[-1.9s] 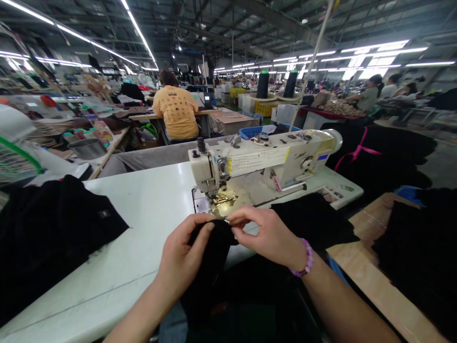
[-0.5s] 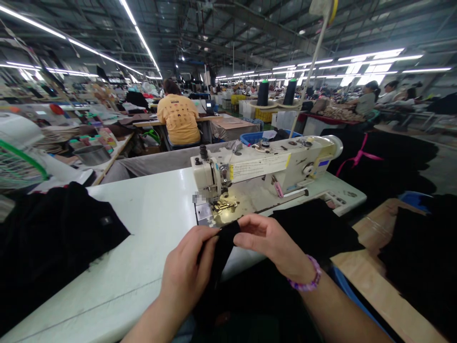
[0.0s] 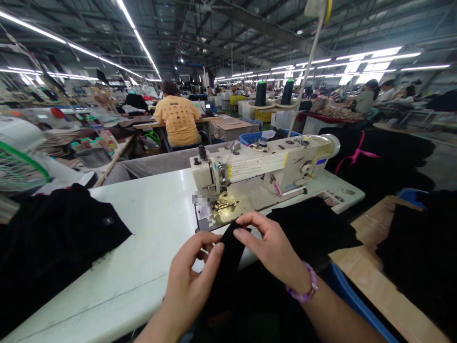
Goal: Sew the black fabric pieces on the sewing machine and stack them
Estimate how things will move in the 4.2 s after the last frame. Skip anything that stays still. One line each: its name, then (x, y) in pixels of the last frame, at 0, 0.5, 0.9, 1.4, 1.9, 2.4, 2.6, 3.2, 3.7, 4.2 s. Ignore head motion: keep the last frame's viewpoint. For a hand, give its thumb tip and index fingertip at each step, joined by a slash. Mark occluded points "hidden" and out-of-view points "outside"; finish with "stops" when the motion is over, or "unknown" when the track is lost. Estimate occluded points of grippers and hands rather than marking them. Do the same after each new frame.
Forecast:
black fabric piece with small label: (227, 267) (225, 270) (228, 270) (226, 271) (219, 260) (231, 265) (232, 271) (208, 266) (205, 261) (202, 259)
left hand: (220, 241)/(221, 239) (223, 230)/(221, 240) (221, 237)/(225, 232) (213, 232)/(214, 237) (181, 222)/(178, 222) (213, 227)/(218, 220) (227, 230)/(230, 241) (208, 210)/(210, 215) (209, 209)/(209, 213) (208, 206)/(208, 210)
right hand: (234, 232)/(234, 229) (231, 236)/(232, 235) (230, 232)/(231, 233) (228, 239)/(232, 238) (247, 224)/(241, 224) (235, 232)/(230, 225) (231, 236)/(228, 236) (219, 247)/(218, 238) (219, 246)/(216, 237) (216, 244)/(214, 235)

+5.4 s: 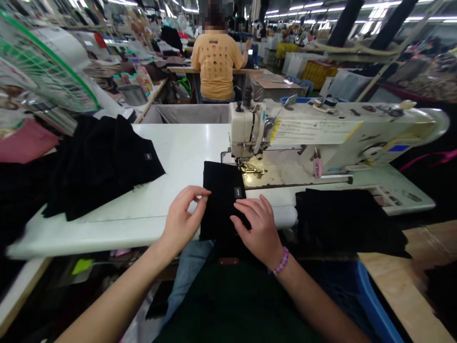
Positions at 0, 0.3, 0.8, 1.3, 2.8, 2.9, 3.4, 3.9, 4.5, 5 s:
black fabric piece with small label: (222, 200) (222, 198) (220, 195) (208, 192) (201, 195) (201, 195) (202, 194) (220, 199) (223, 205) (225, 196)
left hand: (204, 196)/(210, 195) (198, 244)/(203, 236) (197, 240)/(200, 242) (189, 227)/(190, 226) (185, 234)/(189, 243) (184, 234)/(189, 244) (184, 234)/(189, 248) (191, 238)/(196, 259) (197, 243)/(198, 265) (242, 229)/(245, 227)
right hand: (234, 216)/(231, 207) (209, 243)/(205, 235) (207, 239)/(208, 236) (203, 222)/(196, 226) (196, 232)/(188, 230) (195, 232)/(187, 231) (196, 236)/(183, 234) (248, 222)/(247, 215) (248, 217)/(251, 231) (251, 218)/(251, 232)

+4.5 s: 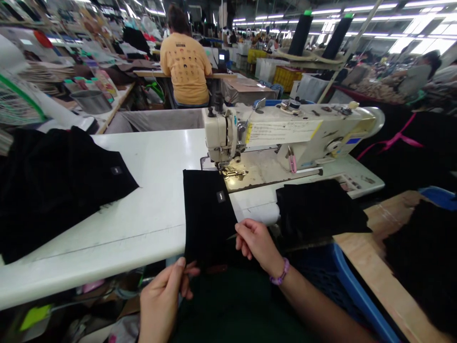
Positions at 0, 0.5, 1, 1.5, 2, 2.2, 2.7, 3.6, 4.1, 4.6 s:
black fabric piece with small label: (207, 214) (208, 206) (204, 195) (202, 180) (201, 169) (200, 163) (198, 154) (182, 157) (175, 185) (82, 176)
left hand: (181, 260)/(185, 284) (228, 236)/(231, 233) (227, 222)/(229, 215) (224, 209)/(228, 196) (221, 200)/(226, 197) (221, 199)/(225, 200) (217, 183)/(220, 185) (212, 186)/(206, 175) (169, 171)/(162, 169) (86, 153)/(58, 141)
right hand: (232, 223)/(238, 236) (236, 223)/(238, 237) (235, 231)/(231, 236) (233, 225)/(225, 225) (227, 203)/(222, 205) (224, 196)/(220, 196) (221, 182)/(220, 185) (223, 202)/(220, 197) (281, 207)/(281, 196) (283, 206)/(290, 199)

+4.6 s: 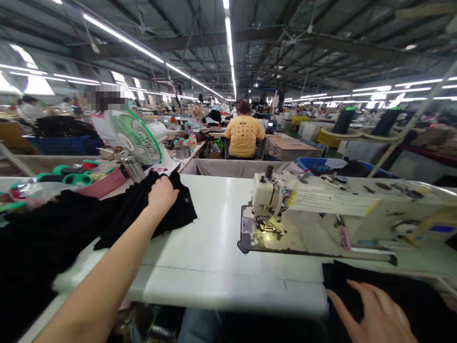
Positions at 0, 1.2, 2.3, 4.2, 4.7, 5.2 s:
black fabric piece with small label: (175, 205) (182, 198) stops
black fabric piece with small label: (396, 303) (406, 315) (297, 249) (265, 248) (269, 259) (306, 298)
left hand: (179, 188)/(170, 179) (283, 281)/(284, 256) (258, 205)/(246, 191) unknown
right hand: (336, 291)/(347, 284) outside/(378, 340) (332, 268)/(331, 247) (326, 260)/(327, 245) (324, 267)/(335, 234) (304, 265)/(306, 235)

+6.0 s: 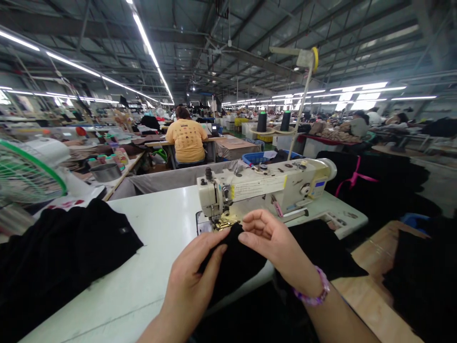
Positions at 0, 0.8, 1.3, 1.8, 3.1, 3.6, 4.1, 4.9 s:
black fabric piece with small label: (234, 262) (233, 266) (218, 265) (215, 277) (207, 288) (205, 284) (206, 281) (208, 264)
left hand: (222, 246)/(232, 233) (228, 242)/(235, 235) (207, 233)/(209, 233) (170, 236)/(169, 233) (212, 231)/(212, 236) (211, 227)/(211, 232) (211, 226)/(211, 231) (204, 246)/(204, 240)
right hand: (238, 239)/(243, 228) (235, 243)/(235, 242) (235, 248)/(243, 247) (249, 234)/(242, 230) (223, 257)/(217, 254) (220, 251)/(215, 248) (220, 250)/(214, 247) (222, 255)/(217, 253)

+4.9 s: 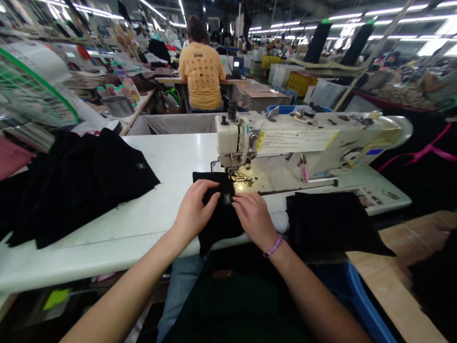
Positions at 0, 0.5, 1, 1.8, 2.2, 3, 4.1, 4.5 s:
black fabric piece with small label: (218, 212) (211, 207) (201, 208) (203, 208) (212, 210) (216, 213) (213, 195) (212, 189)
left hand: (215, 195)/(216, 189) (198, 257)/(196, 262) (188, 256)/(189, 264) (192, 252)/(193, 266) (195, 253)/(184, 269) (200, 253)/(185, 269) (236, 225)/(241, 214) (232, 220)/(237, 209)
right hand: (234, 206)/(228, 204) (206, 249)/(194, 245) (198, 248)/(189, 250) (200, 254)/(189, 252) (245, 229)/(236, 218) (241, 226)/(246, 238) (244, 238)/(236, 237) (241, 229)/(233, 228)

